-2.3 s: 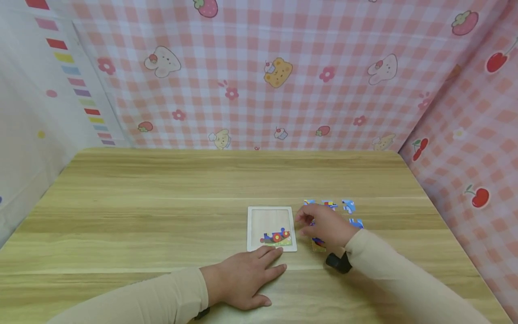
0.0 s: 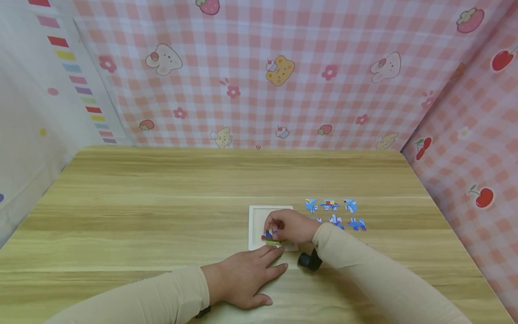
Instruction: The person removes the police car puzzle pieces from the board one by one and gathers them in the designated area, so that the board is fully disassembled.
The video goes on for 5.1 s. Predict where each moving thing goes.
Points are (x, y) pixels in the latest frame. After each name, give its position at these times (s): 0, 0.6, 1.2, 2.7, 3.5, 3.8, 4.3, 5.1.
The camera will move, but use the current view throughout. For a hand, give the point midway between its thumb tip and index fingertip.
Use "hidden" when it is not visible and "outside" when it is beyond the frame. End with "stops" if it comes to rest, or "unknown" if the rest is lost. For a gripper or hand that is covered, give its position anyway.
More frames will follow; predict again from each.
wide blue, red and green puzzle edge piece: (271, 237) (280, 227) (308, 223) (342, 242) stops
right hand: (269, 232) (278, 220) (304, 216) (335, 237) (332, 236) (322, 225) (299, 219) (280, 232)

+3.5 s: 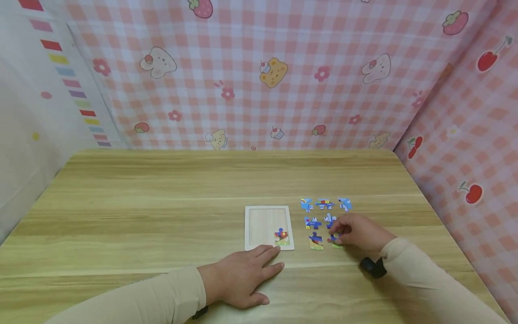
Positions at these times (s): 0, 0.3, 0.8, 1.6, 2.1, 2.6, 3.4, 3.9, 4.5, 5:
red, blue and green puzzle corner piece: (282, 237) (282, 237) (282, 237) (282, 237) (282, 237) (282, 236) (298, 226) (328, 220) (352, 230) (360, 237)
right hand: (327, 235) (317, 223) (294, 219) (276, 231) (277, 236) (278, 233) (292, 222) (319, 216) (343, 227) (350, 234)

